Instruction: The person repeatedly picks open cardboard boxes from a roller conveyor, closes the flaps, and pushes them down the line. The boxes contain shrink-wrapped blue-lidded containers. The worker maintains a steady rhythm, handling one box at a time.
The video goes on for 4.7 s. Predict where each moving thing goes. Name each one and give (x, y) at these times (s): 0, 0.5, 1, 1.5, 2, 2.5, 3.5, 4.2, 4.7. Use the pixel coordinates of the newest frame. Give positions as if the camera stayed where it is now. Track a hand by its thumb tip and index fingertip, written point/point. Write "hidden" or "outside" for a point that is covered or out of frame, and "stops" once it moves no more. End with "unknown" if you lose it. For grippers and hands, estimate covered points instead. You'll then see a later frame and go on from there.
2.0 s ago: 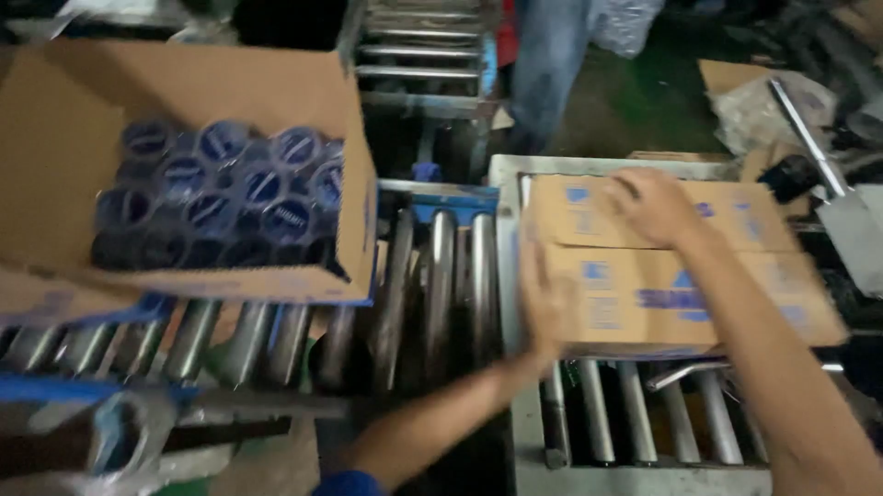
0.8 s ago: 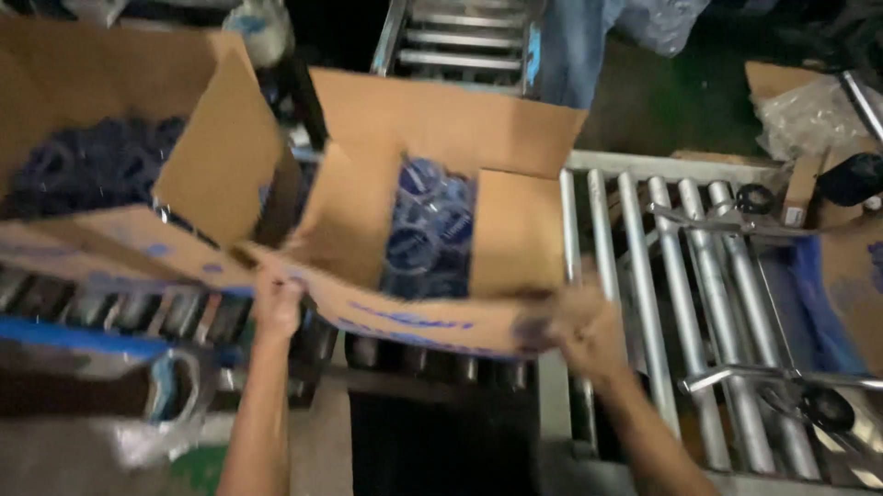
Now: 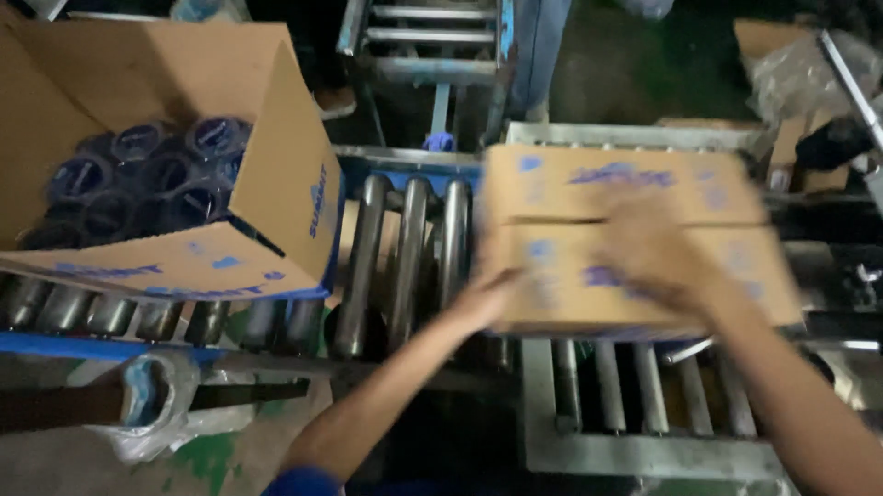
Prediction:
Summit cardboard box: (635, 244) (836, 243) (873, 285) (873, 285) hidden hidden hidden hidden hidden
Summit cardboard box: (168, 172) (168, 172) (221, 188) (341, 212) (511, 226) (541, 237) (596, 251) (594, 249) (605, 235)
left hand: (525, 273)/(530, 265) (594, 326)/(619, 310) (377, 336)/(381, 325) (232, 302)/(168, 290) (420, 242)/(364, 202) (426, 238)/(383, 197) (601, 159)/(579, 167) (551, 137)/(531, 172) (562, 148)/(574, 142)
right hand: (598, 260)/(603, 253) (672, 236)/(655, 229) (342, 290)/(350, 273) (432, 325)/(442, 309) (610, 234)/(631, 182) (507, 266)/(515, 204) (749, 300)/(804, 282) (721, 334)/(680, 321) (780, 313)/(750, 292)

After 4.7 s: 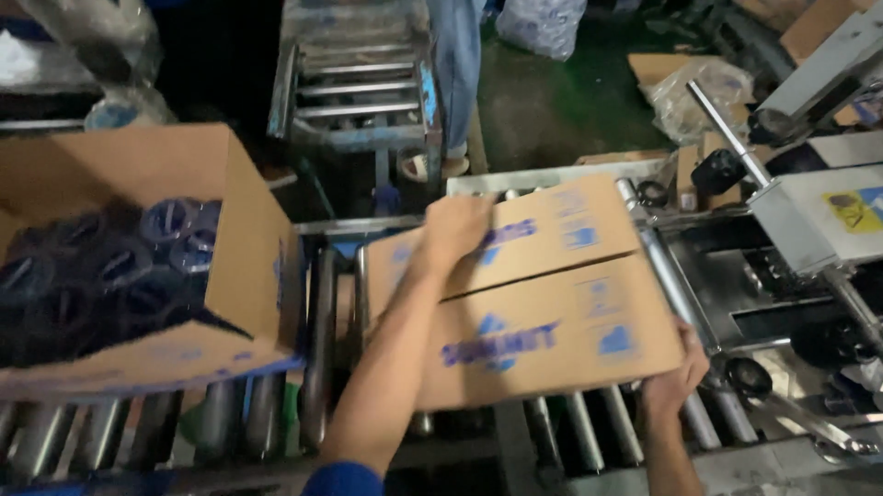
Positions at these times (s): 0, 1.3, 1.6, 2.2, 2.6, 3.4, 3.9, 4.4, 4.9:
Summit cardboard box: (521, 296) (637, 271) (705, 273) (695, 300) (695, 300) hidden hidden hidden hidden
Summit cardboard box: (138, 269) (138, 269) (138, 269) (78, 296) (280, 306) (629, 273) (738, 286) stops
Summit cardboard box: hidden hidden hidden outside outside outside outside outside (72, 344)
left hand: (480, 207)/(492, 199) (541, 263)/(544, 246) (563, 305)/(571, 288) (263, 431)/(264, 415) (128, 412)/(124, 383) (551, 298)/(497, 250) (434, 328)/(436, 296) (68, 317)/(26, 374) (313, 353)/(304, 381)
right hand: (692, 335)/(666, 317) (664, 254)/(669, 228) (579, 290)/(568, 261) (251, 377)/(250, 350) (393, 398)/(391, 393) (623, 298)/(617, 253) (619, 327)/(599, 313) (648, 329)/(637, 316) (490, 343)/(500, 293)

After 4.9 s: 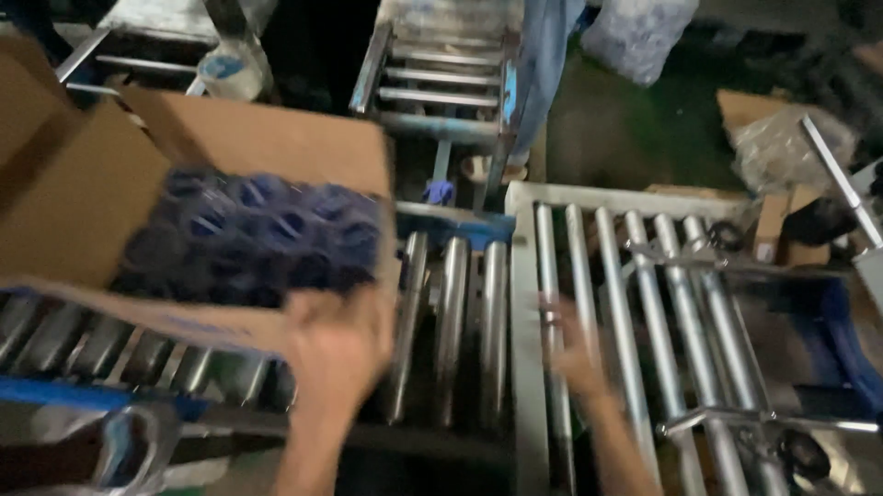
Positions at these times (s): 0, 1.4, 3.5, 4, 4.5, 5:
Summit cardboard box: (228, 227) (479, 292) hidden hidden hidden hidden
Summit cardboard box: (28, 117) (28, 117) (364, 240) (438, 252) (457, 246) (450, 268)
left hand: (368, 310)/(356, 335) (404, 300)/(381, 259) (260, 347)/(223, 328) (381, 280)/(351, 237) (382, 281)/(351, 233) (378, 276)/(340, 226)
right hand: (532, 341)/(552, 293) (437, 220)/(446, 198) (523, 374)/(521, 324) (561, 236)/(605, 173) (480, 329)/(477, 260) (442, 199)/(455, 171)

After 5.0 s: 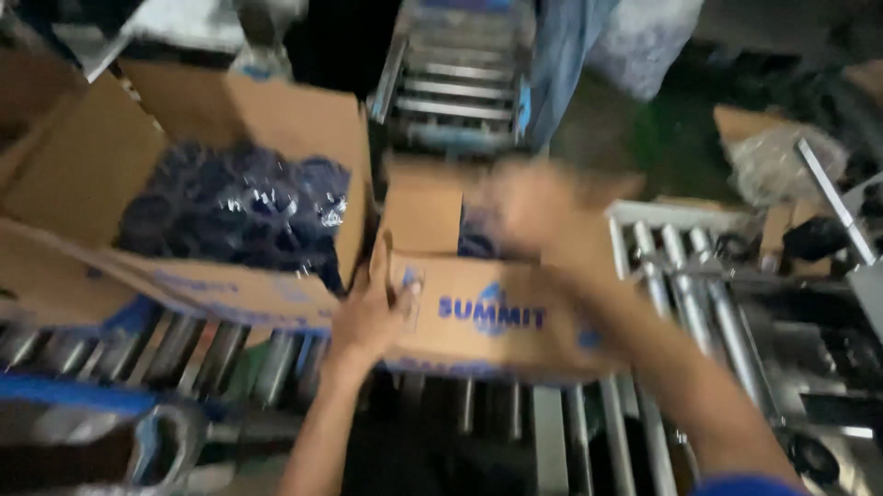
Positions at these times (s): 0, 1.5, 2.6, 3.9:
Summit cardboard box: (497, 276) (792, 331) hidden hidden
Summit cardboard box: (214, 207) (214, 207) (524, 263) (757, 313)
left hand: (417, 283)/(380, 235) (423, 395)/(436, 381) (428, 274)/(438, 268) (567, 264)/(566, 224)
right hand: (476, 212)/(486, 186) (664, 296)/(650, 283) (592, 230)/(626, 172) (632, 317)/(630, 317)

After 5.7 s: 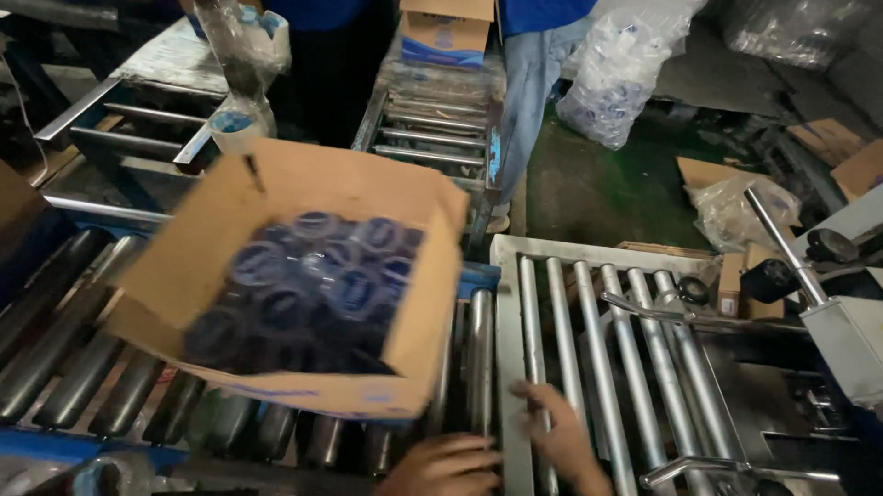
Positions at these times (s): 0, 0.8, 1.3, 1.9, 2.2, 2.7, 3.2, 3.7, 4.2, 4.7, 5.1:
Summit cardboard box: (304, 282) (492, 283) (493, 294) (504, 304) (499, 321) (451, 420) (455, 402) (462, 371) (495, 352) (524, 333) (602, 359)
left hand: (469, 469)/(492, 456) (387, 374)/(397, 371) (429, 325)/(398, 282) (461, 290)/(451, 221) (510, 228)/(499, 219) (457, 294)/(431, 305) (456, 296)/(437, 305) (486, 275)/(465, 280) (508, 269)/(481, 284) (389, 369)/(352, 323) (481, 426)/(446, 392)
right hand: (528, 416)/(524, 385) (614, 384)/(599, 390) (578, 295)/(627, 252) (526, 287)/(533, 271) (528, 240)/(539, 249) (476, 323)/(497, 326) (466, 312)/(478, 312) outside unknown

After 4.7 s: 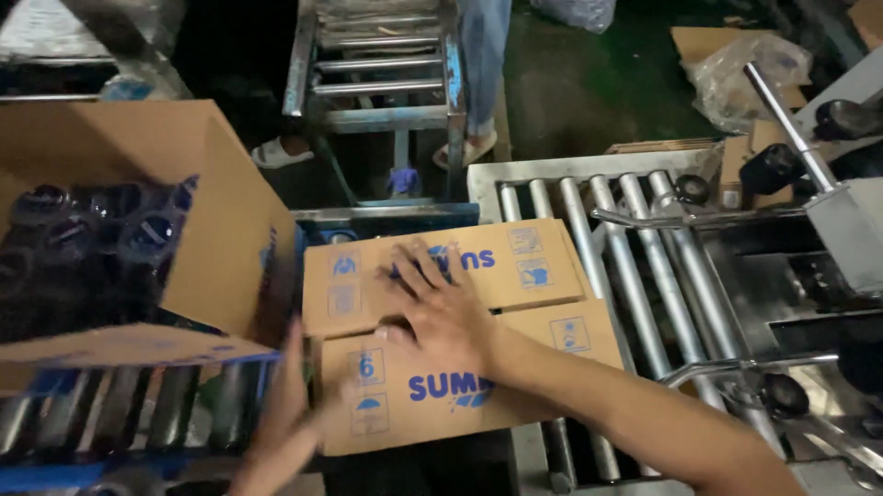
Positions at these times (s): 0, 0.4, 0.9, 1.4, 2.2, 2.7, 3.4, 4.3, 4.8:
Summit cardboard box: (462, 335) (574, 321) (741, 275) (715, 313) hidden hidden hidden hidden hidden
Summit cardboard box: (131, 241) (131, 241) (131, 241) (188, 272) (464, 270) (660, 276) (764, 276) hidden hidden
Summit cardboard box: hidden hidden hidden outside outside outside (2, 285) (206, 269) (353, 242)
left hand: (346, 367)/(302, 320) (469, 387)/(430, 356) (660, 337)/(640, 291) (370, 433)/(384, 430) (353, 305)/(355, 280) (565, 311)/(524, 268) (103, 254)/(15, 243) (532, 448)/(554, 412) (283, 342)/(272, 311)
right hand: (380, 335)/(374, 274) (507, 307)/(491, 279) (613, 271)/(608, 227) (335, 380)/(330, 364) (515, 224)/(547, 146) (659, 265)/(652, 226) (631, 342)/(617, 337) (641, 327)/(623, 315) (525, 369)/(525, 288)

